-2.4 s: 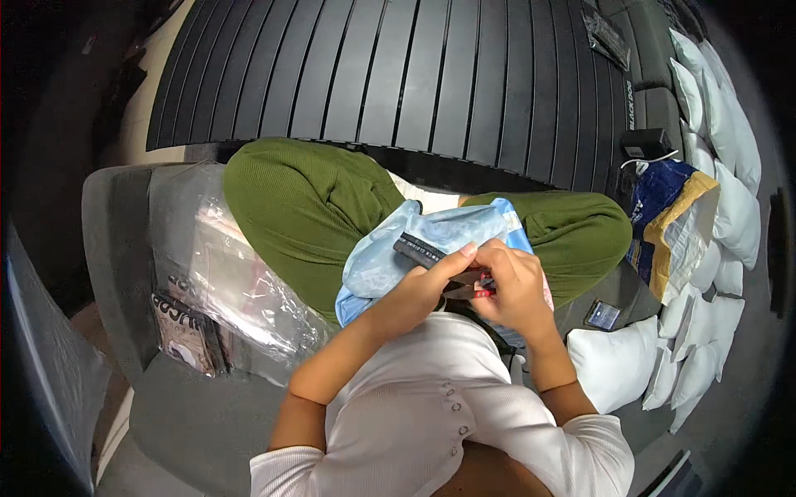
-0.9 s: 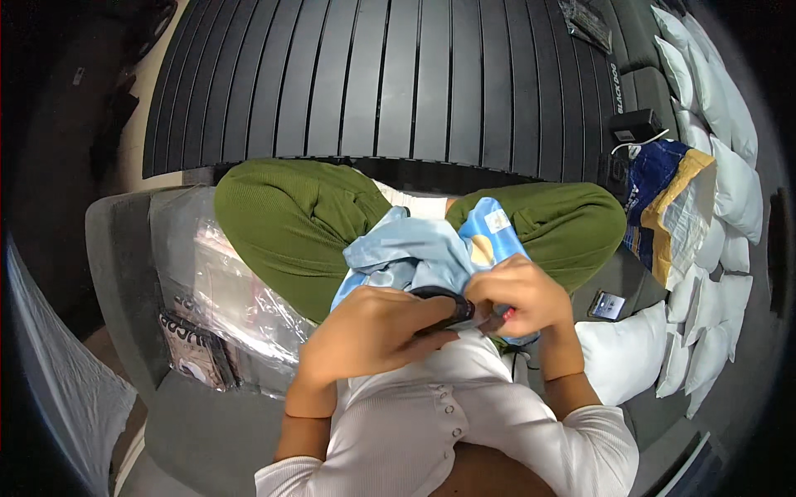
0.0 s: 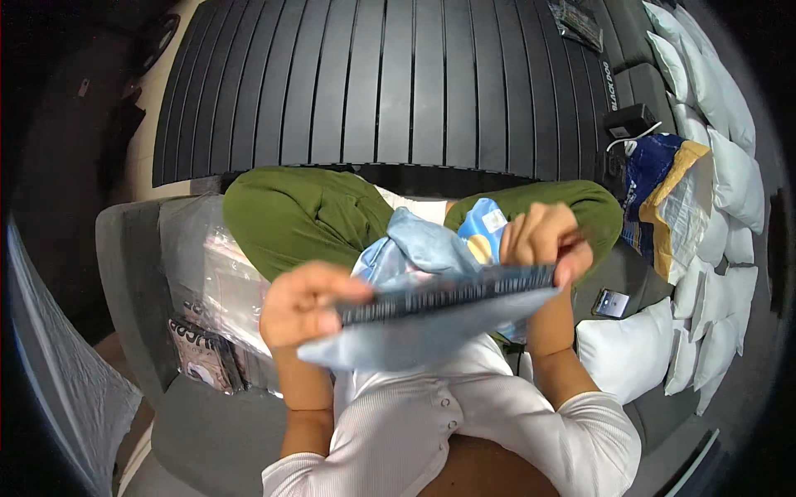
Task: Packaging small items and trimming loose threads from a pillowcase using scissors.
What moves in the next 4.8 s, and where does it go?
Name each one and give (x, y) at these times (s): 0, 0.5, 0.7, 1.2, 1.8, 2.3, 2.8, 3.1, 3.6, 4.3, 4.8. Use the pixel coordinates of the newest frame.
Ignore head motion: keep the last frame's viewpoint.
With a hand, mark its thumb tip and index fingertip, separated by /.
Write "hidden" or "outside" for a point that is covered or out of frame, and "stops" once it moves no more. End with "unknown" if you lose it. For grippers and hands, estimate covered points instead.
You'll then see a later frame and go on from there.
light blue patterned fabric sleeve with black trim: (423, 311) (440, 255) (431, 254) (401, 279) (389, 283) (399, 267) (414, 264) (417, 264) (422, 262) (426, 255) (355, 271)
red-handled thread snips: (544, 239) (571, 191) (515, 224) (491, 215) (473, 255) (486, 311) (488, 300) (495, 287) (491, 269) (476, 278) (445, 266)
left hand: (322, 329)/(354, 293) (377, 226)/(392, 197) (442, 279)/(436, 242) (343, 334)/(385, 303) (260, 319)/(293, 341) (281, 320)/(301, 336) (386, 262)/(418, 269) (390, 271)/(396, 252) (403, 278)/(400, 233) (419, 267)/(423, 232) (319, 296)/(322, 270)
right hand: (561, 285)/(553, 271) (551, 222)/(545, 231) (486, 255)/(490, 257) (461, 257)/(466, 238) (430, 280)/(435, 260) (450, 310)/(453, 309) (453, 282)/(449, 280) (461, 279)/(459, 274) (461, 275)/(463, 262) (425, 301)/(453, 253) (463, 230)/(457, 201)

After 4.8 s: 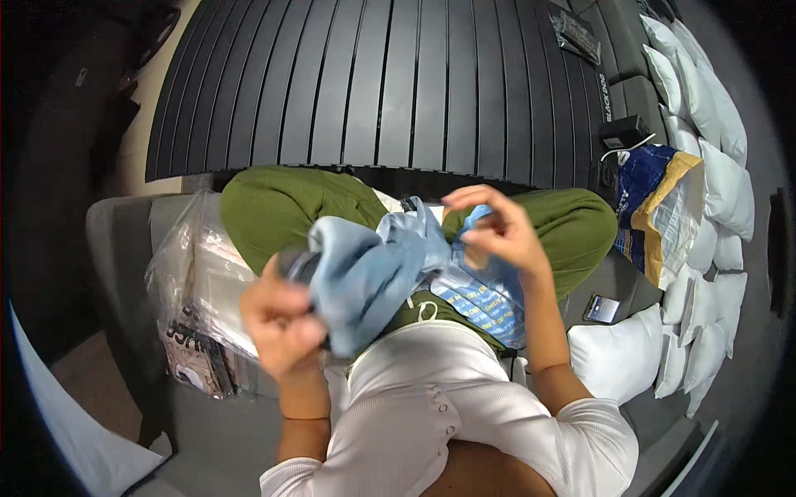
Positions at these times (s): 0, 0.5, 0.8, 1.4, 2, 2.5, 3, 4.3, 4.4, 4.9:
light blue patterned fabric sleeve with black trim: (371, 267) (273, 360) (258, 314) (310, 265) (290, 277) (288, 274) (349, 341) (399, 272) (399, 270) (331, 262)
red-handled thread snips: (450, 268) (422, 258) (383, 231) (467, 220) (439, 209) (520, 197) (652, 256) (533, 215) (533, 211) (509, 263)
left hand: (334, 291)/(336, 265) (316, 230)/(313, 208) (206, 272)/(188, 234) (194, 305)/(178, 285) (176, 332)/(170, 309) (161, 328)/(149, 307) (142, 396)/(126, 382) (448, 214)/(446, 173) (450, 223)/(451, 177) (453, 237)/(457, 206)
right hand: (466, 234)/(462, 205) (410, 296)/(378, 242) (392, 250)/(381, 225) (445, 226)/(451, 216) (437, 228)/(447, 225) (497, 216)/(493, 203) (620, 275)/(626, 256) (493, 235)/(495, 211) (496, 224)/(500, 203) (466, 265)/(481, 220)

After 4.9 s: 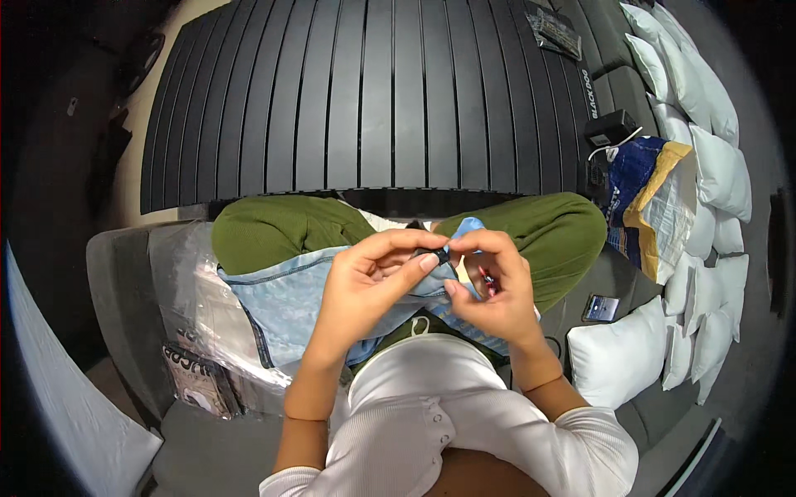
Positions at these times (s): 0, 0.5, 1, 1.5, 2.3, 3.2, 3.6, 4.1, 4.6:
red-handled thread snips: (489, 282) (500, 274) (509, 260) (492, 291) (480, 292) (484, 307) (481, 306) stops
left hand: (428, 263)/(431, 230) (445, 287)/(447, 246) (443, 285)/(432, 227) (443, 286)/(418, 207) (445, 299)/(444, 227) (431, 277)/(435, 238) (428, 276)/(433, 242) (427, 272)/(434, 241) (424, 265)/(437, 241)
right hand: (446, 286)/(456, 242) (458, 286)/(470, 266) (489, 288)/(485, 243) (460, 308)/(477, 250) (459, 313)/(471, 262) (462, 332)/(483, 292) (459, 330)/(479, 291) (457, 326)/(477, 286) (456, 325)/(473, 286)

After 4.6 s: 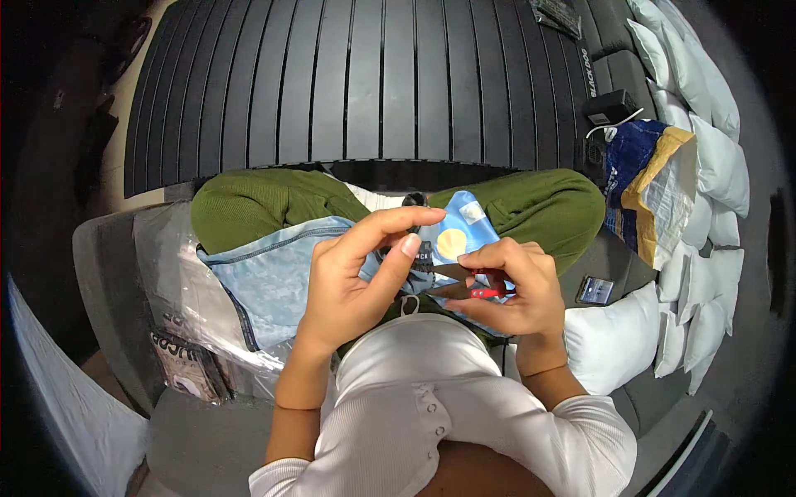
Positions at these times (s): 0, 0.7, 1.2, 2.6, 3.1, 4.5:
light blue patterned fabric sleeve with black trim: (290, 271) (291, 272) (290, 273) (277, 273) stops
left hand: (412, 239)/(426, 213) (419, 250)/(431, 226) (432, 288)/(440, 255) (411, 285)/(416, 262) (411, 289)/(417, 261) (408, 299)/(415, 277)
right hand: (447, 306)/(466, 264) (448, 318)/(461, 260) (474, 306)/(460, 256) (445, 302)/(457, 264) (453, 313)/(451, 258) (443, 306)/(452, 274)

